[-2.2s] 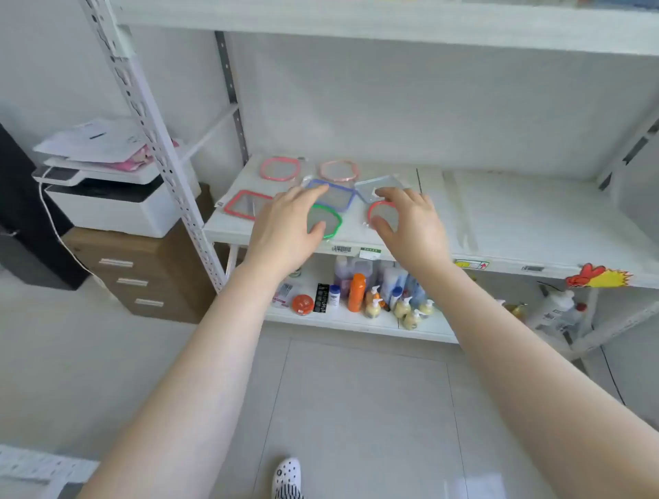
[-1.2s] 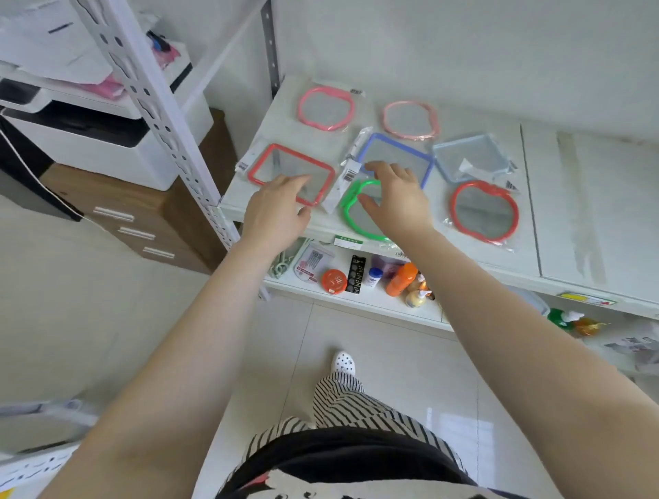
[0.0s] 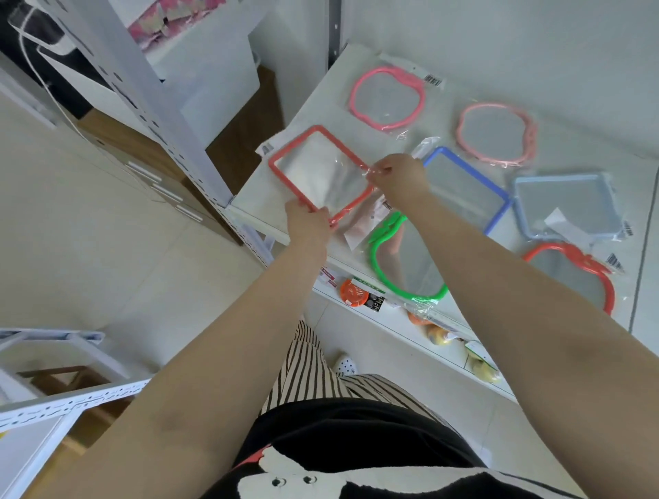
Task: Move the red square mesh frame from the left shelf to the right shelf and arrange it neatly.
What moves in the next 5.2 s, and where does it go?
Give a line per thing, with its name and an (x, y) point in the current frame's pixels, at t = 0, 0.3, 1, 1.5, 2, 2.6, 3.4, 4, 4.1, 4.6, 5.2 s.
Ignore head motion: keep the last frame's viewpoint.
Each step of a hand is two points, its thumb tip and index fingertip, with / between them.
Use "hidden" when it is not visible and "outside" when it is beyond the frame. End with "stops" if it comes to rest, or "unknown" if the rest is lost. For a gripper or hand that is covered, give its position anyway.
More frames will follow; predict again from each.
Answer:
red rectangular frame: (323, 175) (346, 161) (491, 306) outside outside outside outside outside outside outside outside
left hand: (326, 214)/(317, 207) (334, 210)/(324, 188) (433, 305)/(428, 307) outside outside outside outside outside outside outside outside
right hand: (369, 173)/(373, 172) (394, 188)/(392, 193) (526, 348)/(533, 366) outside outside outside outside outside outside outside outside

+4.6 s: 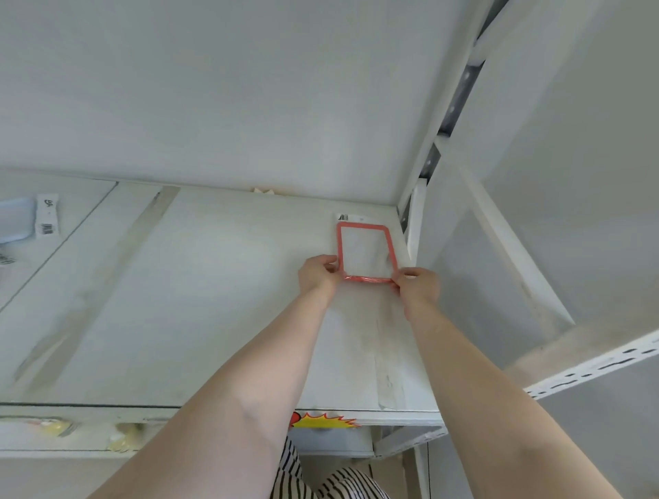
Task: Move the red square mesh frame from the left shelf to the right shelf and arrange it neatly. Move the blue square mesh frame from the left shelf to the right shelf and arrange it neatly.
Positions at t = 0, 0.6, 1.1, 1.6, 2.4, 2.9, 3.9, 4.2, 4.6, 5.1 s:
left hand: (344, 271)/(335, 258) (342, 273)/(334, 257) (304, 287)/(293, 264) (52, 415)/(65, 364) outside outside outside outside outside outside
right hand: (391, 274)/(393, 274) (392, 272)/(398, 274) (352, 281)/(360, 268) (141, 376)/(143, 341) outside outside outside outside outside outside

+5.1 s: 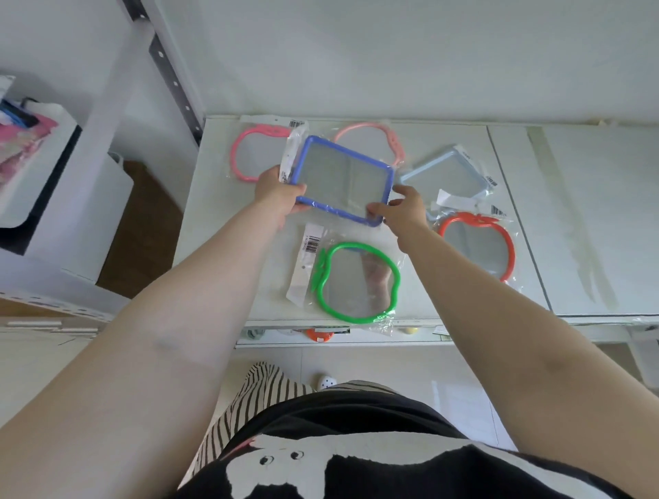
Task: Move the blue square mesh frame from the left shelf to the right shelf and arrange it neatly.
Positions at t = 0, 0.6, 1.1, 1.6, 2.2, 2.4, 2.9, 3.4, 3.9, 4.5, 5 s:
blue rectangular frame: (342, 180) (322, 187) (370, 302) (613, 371) outside outside outside outside outside outside outside
left hand: (305, 189)/(298, 173) (313, 223)/(311, 225) (343, 349)/(344, 354) (588, 419)/(592, 425) outside outside outside outside outside outside outside
right hand: (371, 203)/(395, 187) (350, 210)/(356, 213) (400, 344)/(406, 368) outside outside outside outside outside outside outside outside

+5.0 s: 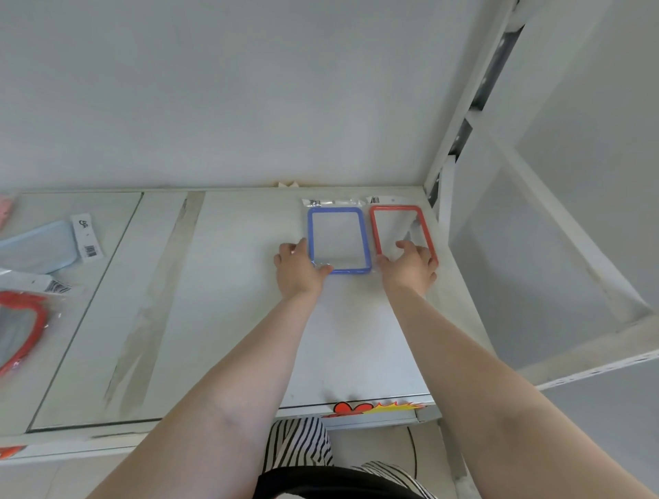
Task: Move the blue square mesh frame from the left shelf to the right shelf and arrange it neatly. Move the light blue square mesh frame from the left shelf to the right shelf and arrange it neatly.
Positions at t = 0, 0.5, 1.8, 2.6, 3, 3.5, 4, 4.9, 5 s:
light blue rectangular frame: (36, 249) (36, 249) (36, 249) (36, 249) (36, 249) (36, 249) (36, 249) outside outside
left hand: (328, 263)/(304, 242) (338, 272)/(329, 257) (56, 460)/(72, 408) outside outside outside outside outside outside
right hand: (385, 255)/(401, 243) (382, 259)/(396, 247) (161, 410)/(151, 378) outside outside outside outside/(29, 256) outside/(25, 193) outside

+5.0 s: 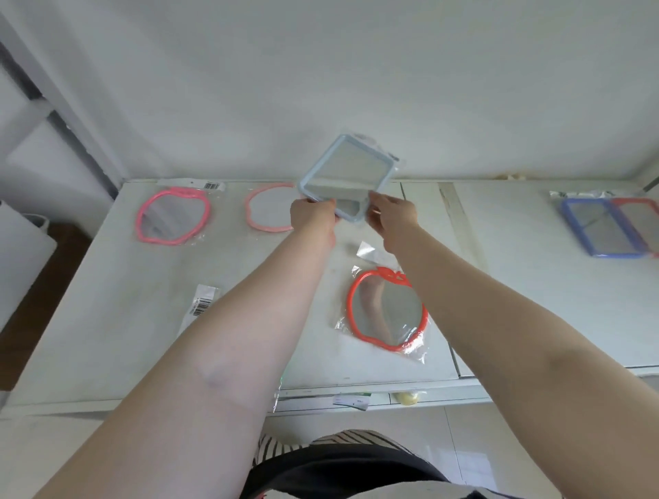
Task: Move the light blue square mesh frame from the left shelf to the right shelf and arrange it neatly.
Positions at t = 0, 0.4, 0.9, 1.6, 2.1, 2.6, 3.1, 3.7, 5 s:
light blue rectangular frame: (347, 177) (347, 210) (431, 336) outside outside outside (613, 248) (554, 223) (544, 229)
left hand: (336, 205)/(332, 201) (315, 231)/(314, 231) (400, 383)/(403, 373) outside outside outside (639, 282)/(612, 274) (564, 240)/(540, 234) (559, 260)/(553, 252)
right hand: (368, 194)/(369, 200) (380, 232)/(380, 241) (472, 398)/(469, 384) outside outside outside outside (602, 238)/(593, 238) (608, 250)/(602, 247)

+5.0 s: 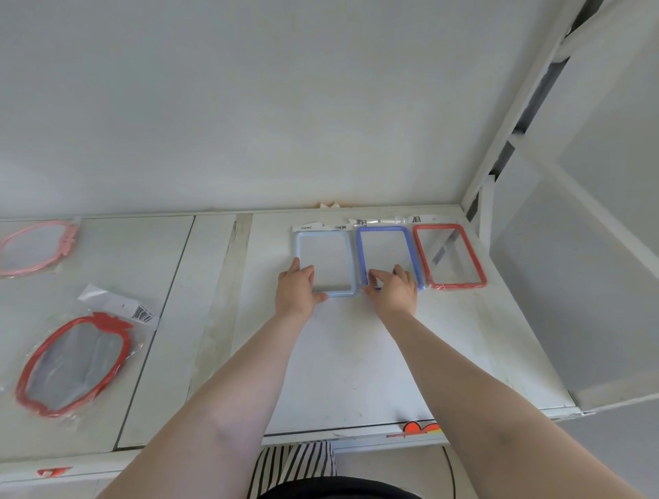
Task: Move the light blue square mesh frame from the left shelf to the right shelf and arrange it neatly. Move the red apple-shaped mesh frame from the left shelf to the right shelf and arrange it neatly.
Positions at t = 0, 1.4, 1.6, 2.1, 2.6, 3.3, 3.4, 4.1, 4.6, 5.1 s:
red apple-shaped frame: (75, 364) (75, 364) (75, 364) (75, 364) (75, 364) (75, 364) (75, 364) (75, 364) (75, 364) (54, 363)
left hand: (322, 296)/(309, 288) (136, 446)/(128, 413) outside/(24, 477) outside outside outside outside outside outside outside/(1, 372)
right hand: (370, 284)/(371, 280) (222, 397)/(230, 370) (131, 450)/(144, 412) outside outside outside outside outside outside/(34, 379) (19, 398)/(48, 401)

